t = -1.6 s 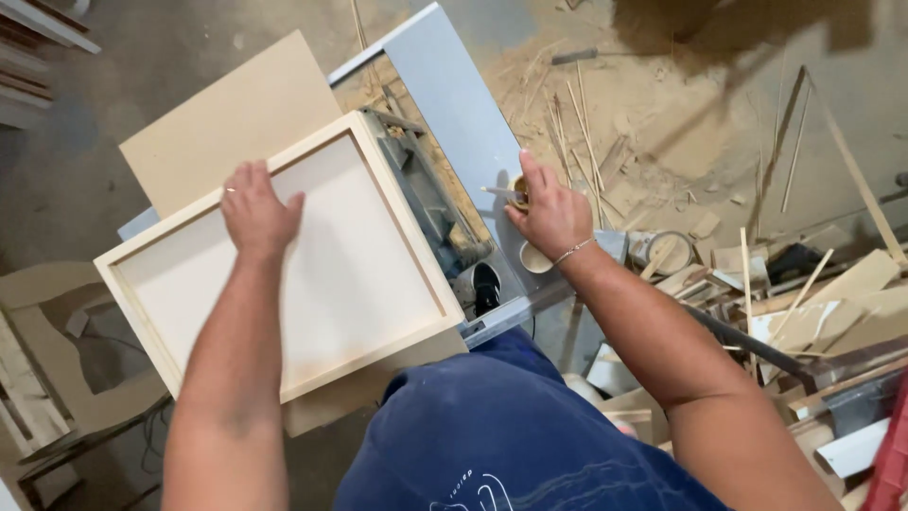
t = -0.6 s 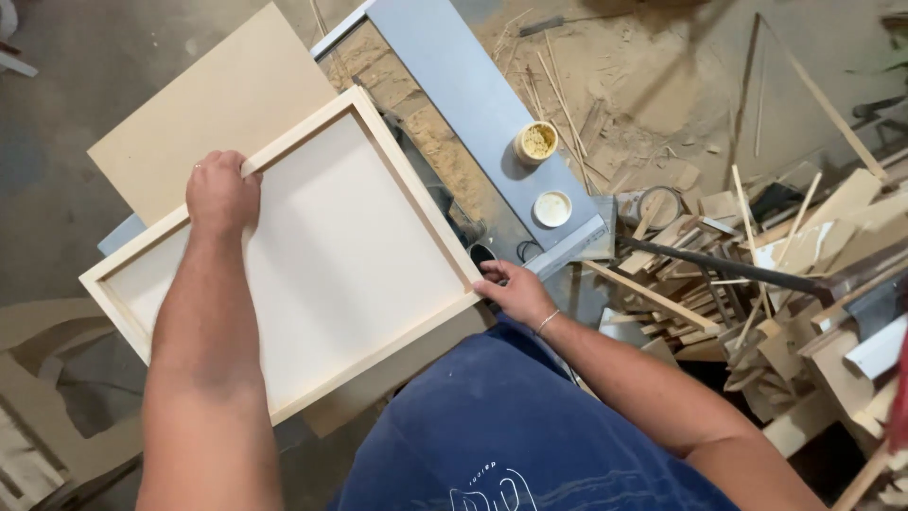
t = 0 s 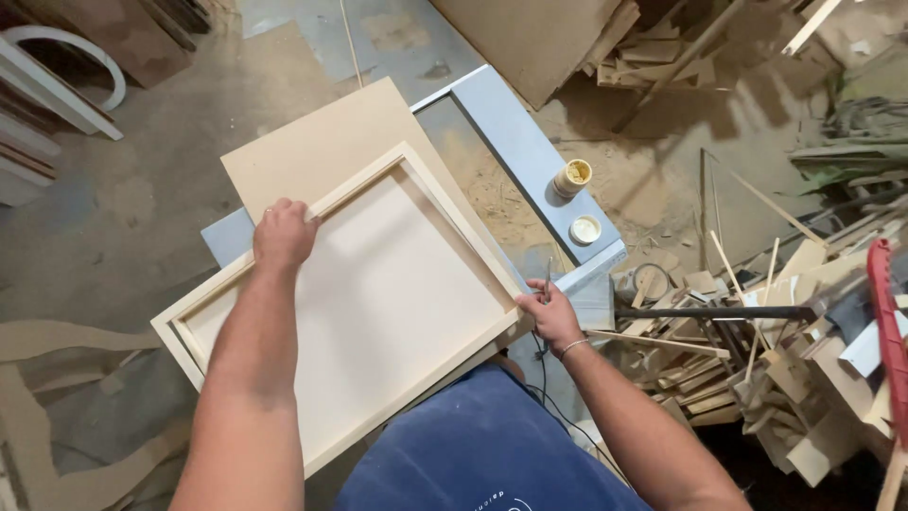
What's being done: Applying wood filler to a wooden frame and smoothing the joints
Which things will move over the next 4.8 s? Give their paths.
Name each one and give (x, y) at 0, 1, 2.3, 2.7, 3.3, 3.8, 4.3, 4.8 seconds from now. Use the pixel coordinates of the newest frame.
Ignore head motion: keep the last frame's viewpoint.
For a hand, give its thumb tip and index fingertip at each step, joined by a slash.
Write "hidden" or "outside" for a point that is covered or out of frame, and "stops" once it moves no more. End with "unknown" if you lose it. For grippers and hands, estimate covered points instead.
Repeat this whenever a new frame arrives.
stacked wooden frames with white panel: (348, 309) (259, 345) (353, 323) (392, 359) (355, 424) (298, 466) (287, 478) (281, 475)
small knife with teal handle: (546, 291) (509, 291) (673, 99) (694, 72) (710, 163) (700, 222) (725, 239) (724, 240)
left hand: (318, 221)/(303, 220) (152, 298)/(132, 330) (379, 442)/(234, 362) (553, 217)/(448, 140) (631, 291)/(488, 240) (640, 337)/(486, 269) (641, 349)/(483, 283) (644, 349)/(490, 288)
right hand: (521, 298)/(531, 284) (473, 297)/(480, 284) (570, 172)/(585, 74) (733, 81)/(644, 88) (753, 179)/(709, 149) (744, 226)/(714, 223) (786, 238)/(738, 238) (787, 241)/(739, 240)

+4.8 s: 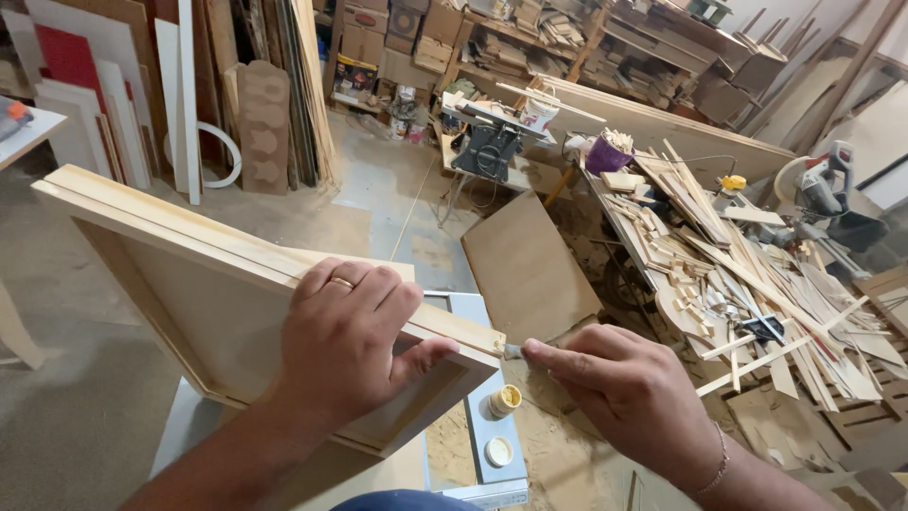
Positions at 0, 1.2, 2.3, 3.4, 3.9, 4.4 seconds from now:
stacked wooden frames with white panel: (265, 312) (268, 310) (274, 301) (279, 298) stops
right hand: (555, 372)/(526, 347) (546, 367)/(516, 342) (549, 362)/(521, 338) (550, 360)/(525, 335) (546, 355)/(523, 330) (544, 356)/(518, 330)

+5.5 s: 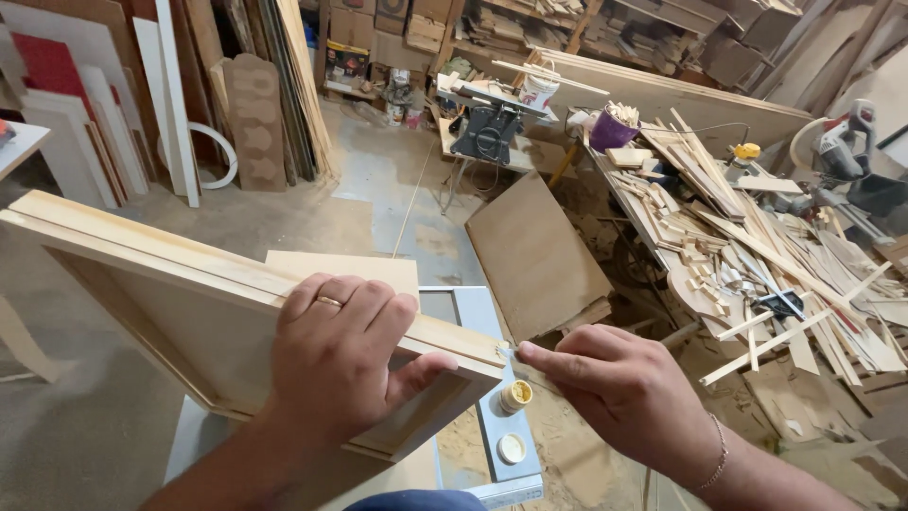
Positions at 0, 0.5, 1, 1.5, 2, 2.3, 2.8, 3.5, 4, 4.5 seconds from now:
stacked wooden frames with white panel: (255, 328) (253, 330) (250, 331) (256, 332) (253, 334) (254, 334) (257, 334) (261, 332) (261, 335) (276, 333)
small knife with teal handle: (518, 353) (520, 359) (543, 353) (527, 355) (521, 354) (527, 351) (524, 343) (523, 344) (527, 353) (552, 355)
left hand: (453, 360)/(403, 317) (451, 363)/(404, 317) (452, 364)/(398, 320) (456, 354)/(401, 317) (454, 356)/(401, 316) (455, 357)/(403, 316) (458, 356)/(404, 316) (458, 354)/(405, 317) (461, 357)/(406, 321) (453, 348)/(414, 295)
right hand: (548, 375)/(520, 350) (556, 374)/(525, 354) (567, 375)/(539, 351) (557, 369)/(530, 356) (556, 372)/(519, 355) (564, 369)/(528, 352) (560, 360)/(526, 343) (554, 361)/(520, 343) (568, 369)/(526, 355) (529, 375)/(530, 272)

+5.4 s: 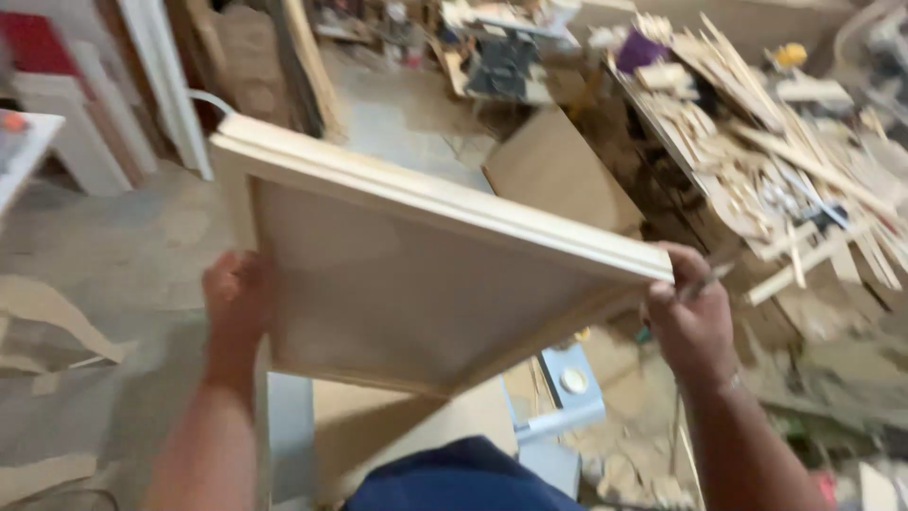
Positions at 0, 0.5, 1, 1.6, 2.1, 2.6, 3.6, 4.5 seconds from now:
stacked wooden frames with white panel: (418, 263) (326, 310) (354, 336) (402, 328) (394, 296) (370, 307) (361, 310) (359, 307)
small knife with teal handle: (688, 294) (622, 348) (585, 335) (584, 344) (565, 298) (542, 280) (545, 284) (539, 278)
left hand: (249, 257)/(255, 286) (232, 335)/(249, 327) (330, 361)/(283, 342) (394, 345)/(353, 325) (474, 282)/(440, 289) (470, 287)/(435, 302) stops
right hand: (662, 288)/(646, 257) (628, 354)/(618, 350) (591, 341)/(580, 335) (589, 345)/(578, 342) (575, 305)/(559, 293) (561, 288)/(545, 276) (563, 290)/(545, 281) (561, 280)/(541, 274)

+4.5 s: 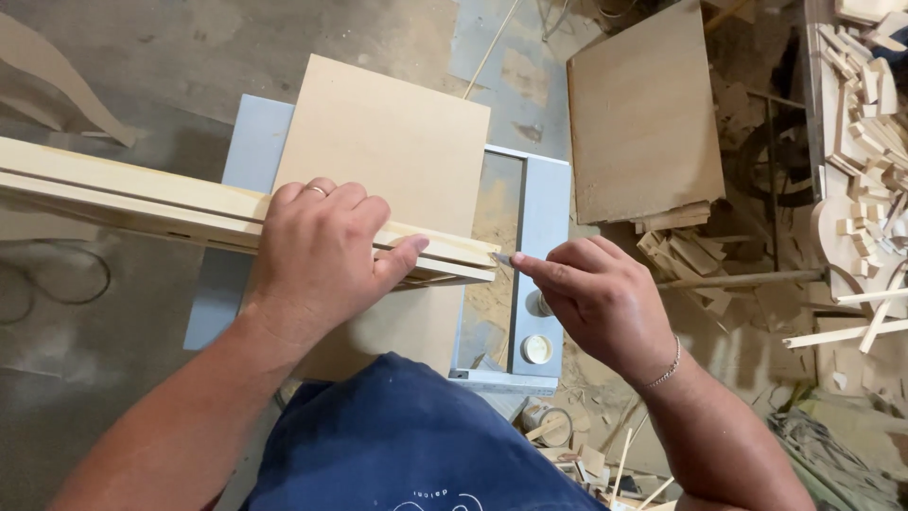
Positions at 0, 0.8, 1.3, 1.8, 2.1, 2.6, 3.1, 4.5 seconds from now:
stacked wooden frames with white panel: (241, 216) (239, 217) (309, 234) (312, 242) (310, 237) (318, 232) (301, 230) (275, 238)
small knife with teal handle: (512, 261) (512, 256) (589, 294) (569, 312) (571, 312) (575, 300) (523, 284) (510, 275)
left hand: (421, 242)/(369, 237) (421, 243)/(369, 238) (415, 241)/(364, 239) (399, 254)/(358, 242) (399, 250)/(358, 239) (399, 247)/(361, 234) (405, 245)/(364, 236) (415, 254)/(359, 251)
right hand: (542, 275)/(515, 259) (549, 265)/(517, 255) (604, 298)/(589, 292) (574, 322)/(565, 310) (575, 323)/(565, 310) (572, 305)/(564, 291) (532, 295)/(520, 270) (540, 283)/(517, 273)

